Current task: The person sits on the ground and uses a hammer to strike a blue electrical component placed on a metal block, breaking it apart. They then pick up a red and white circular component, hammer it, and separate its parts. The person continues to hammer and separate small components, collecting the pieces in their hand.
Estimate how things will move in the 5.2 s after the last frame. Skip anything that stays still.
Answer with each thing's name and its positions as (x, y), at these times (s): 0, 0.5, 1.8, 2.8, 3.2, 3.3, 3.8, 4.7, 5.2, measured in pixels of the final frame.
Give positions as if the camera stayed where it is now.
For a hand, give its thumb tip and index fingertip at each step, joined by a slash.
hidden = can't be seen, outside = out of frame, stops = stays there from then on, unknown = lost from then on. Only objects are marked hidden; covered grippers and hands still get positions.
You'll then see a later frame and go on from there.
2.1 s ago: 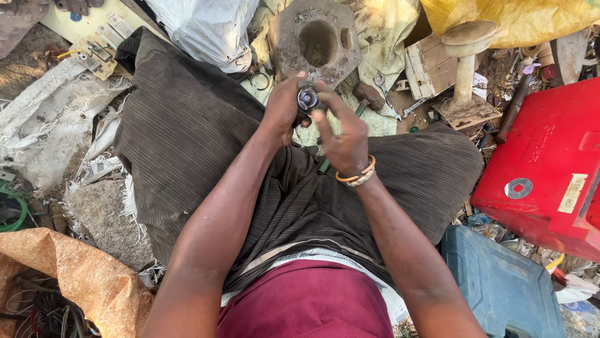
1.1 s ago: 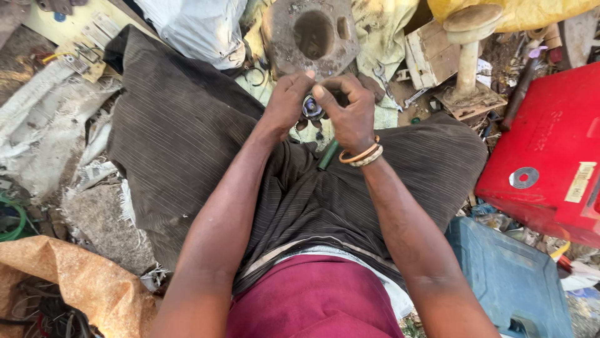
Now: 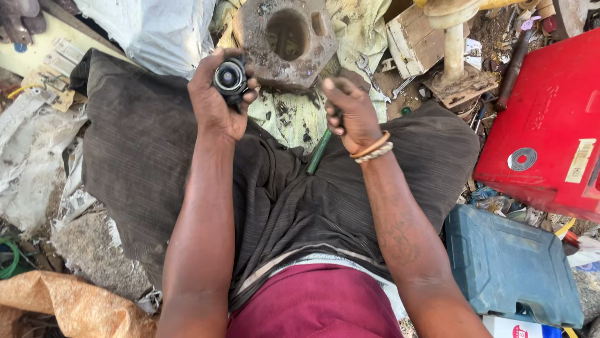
blue and black round component: (230, 79) (212, 70) (231, 65) (234, 62) (234, 63) (234, 62) (237, 62) stops
left hand: (217, 53)/(237, 55) (193, 47)/(215, 49) (212, 42)/(231, 41) (217, 40)/(234, 40) (217, 40)/(233, 41) (218, 40)/(234, 41) (221, 40)/(236, 42) stops
right hand: (331, 83)/(324, 86) (284, 44)/(284, 47) (318, 81)/(322, 77) (291, 58)/(292, 59) (287, 62)/(293, 68) (286, 63)/(292, 69) stops

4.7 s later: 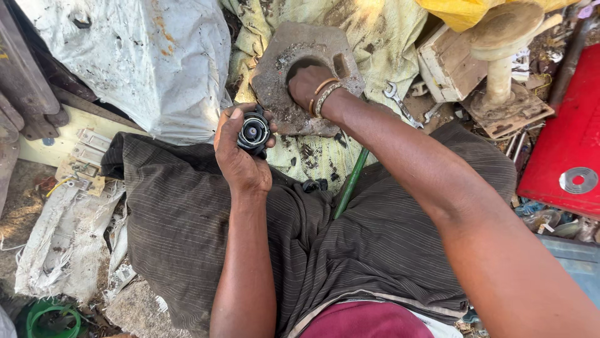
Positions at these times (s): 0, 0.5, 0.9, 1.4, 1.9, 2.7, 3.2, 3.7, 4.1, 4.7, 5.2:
blue and black round component: (253, 132) (254, 131) (251, 132) (254, 132) (255, 133) (252, 134) (254, 132) (256, 137) (255, 133) (264, 124) (260, 126)
left hand: (236, 115)/(251, 111) (235, 115)/(250, 111) (235, 115)/(250, 110) (234, 115)/(250, 111) (236, 113)/(251, 109) (232, 114)/(248, 110) (235, 114)/(250, 110) (240, 114)/(253, 109) (238, 113)/(251, 110) (247, 104)/(257, 99) (246, 107)/(256, 105)
right hand: (302, 92)/(307, 96) (300, 94)/(306, 98) (300, 91)/(309, 98) (305, 93)/(306, 95) (308, 89)/(306, 89) (303, 95)/(309, 93) (302, 85)/(306, 89) (300, 80)/(304, 81) (303, 81)/(305, 80) (384, 51)/(372, 59) (302, 93)/(305, 91)

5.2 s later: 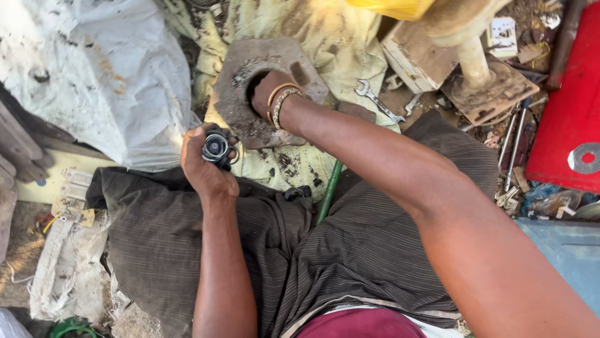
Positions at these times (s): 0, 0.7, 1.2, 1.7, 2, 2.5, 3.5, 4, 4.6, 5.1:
blue and black round component: (217, 147) (213, 144) (208, 145) (219, 138) (210, 142) (94, 224) (256, 184) (255, 184) (262, 170) (273, 174)
small dark blue plastic piece: hidden hidden hidden (303, 154) (316, 185) hidden hidden hidden hidden hidden
left hand: (199, 132)/(211, 128) (193, 129)/(207, 125) (188, 129)/(203, 124) (197, 127)/(204, 118) (190, 131)/(197, 124) (60, 229)/(66, 218) (236, 162)/(246, 152) (233, 154)/(259, 156) (250, 159)/(263, 144) (260, 151)/(274, 142)
right hand: (269, 109)/(273, 106) (285, 101)/(291, 102) (274, 96)/(281, 98) (296, 126)/(296, 145) (292, 166)/(307, 184) (195, 108)/(231, 108) (254, 218)/(247, 168) (273, 183)/(268, 161) (277, 174)/(286, 141) (267, 204)/(271, 164)

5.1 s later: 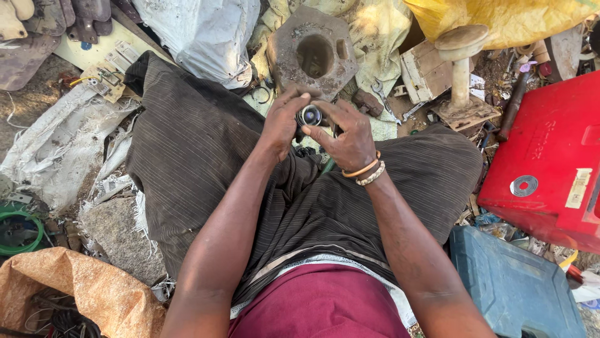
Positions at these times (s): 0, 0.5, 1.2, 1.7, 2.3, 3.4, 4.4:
blue and black round component: (310, 116) (303, 116) (288, 108) (278, 102) (290, 98) (329, 132) (309, 121)
left hand: (305, 96)/(318, 94) (300, 89)/(315, 104) (283, 84)/(293, 84) (264, 79)/(279, 84) (277, 78)/(294, 79) (343, 107)/(336, 105) (333, 117)/(335, 109)
right hand: (301, 133)/(315, 103) (330, 121)/(326, 104) (262, 112)/(270, 91) (408, 83)/(332, 79) (352, 113)/(346, 72) (343, 112)/(319, 108) (368, 113)/(324, 108)

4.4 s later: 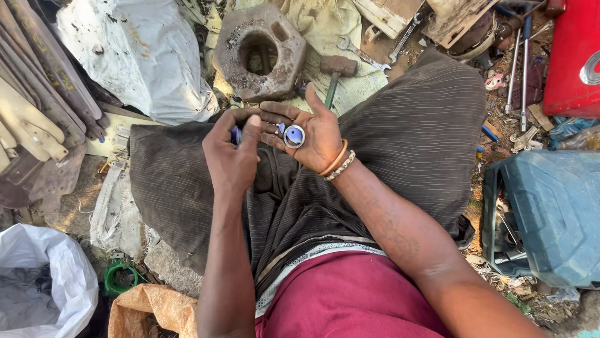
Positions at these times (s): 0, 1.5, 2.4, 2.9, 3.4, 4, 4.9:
blue and black round component: (235, 136) (212, 156) hidden hidden hidden hidden (115, 241)
silver metal ring: (294, 137) (235, 132) (258, 121) (264, 120) (266, 121) (268, 120) (101, 230)
left hand: (259, 119)/(260, 109) (229, 141)/(221, 126) (263, 140)/(266, 128) (260, 145)/(258, 135) (266, 145)/(263, 131) (267, 141)/(262, 133) (119, 228)/(109, 230)
right hand: (314, 85)/(265, 106) (282, 114)/(262, 103) (275, 132)/(256, 100) (274, 128)/(260, 98) (281, 125)/(264, 105) stops

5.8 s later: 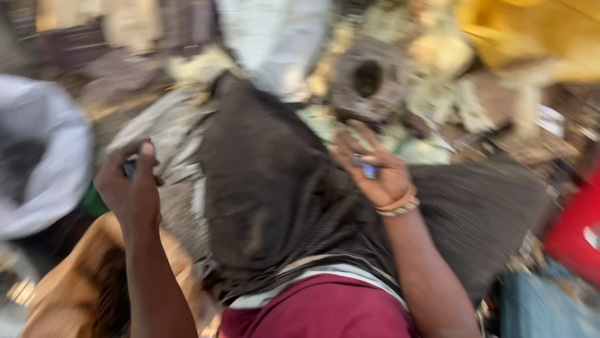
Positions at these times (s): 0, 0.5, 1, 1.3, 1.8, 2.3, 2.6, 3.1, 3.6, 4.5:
blue and black round component: (130, 168) (353, 144) (347, 146) (343, 147) (258, 177) (179, 205) (202, 214) (261, 117) (350, 137) (350, 138)
blue plastic fragments: (368, 170) (384, 171) (377, 174) (370, 168) (394, 138) (318, 77) hidden hidden hidden hidden
left hand: (155, 148)/(154, 145) (362, 159)/(372, 152) (360, 154)/(352, 149) (354, 155)/(347, 146) (26, 174)/(5, 177) (184, 185)/(185, 179) (195, 199)/(193, 188) (270, 135)/(254, 91) (351, 160)/(360, 109) (359, 156)/(342, 113)
right hand: (370, 159)/(356, 124) (389, 163)/(370, 117) (383, 168)/(362, 125) (378, 164)/(361, 134) (404, 128)/(398, 125) (329, 28)/(318, 47) outside (347, 138)/(328, 126) (370, 146)/(362, 118) (374, 140)/(365, 126)

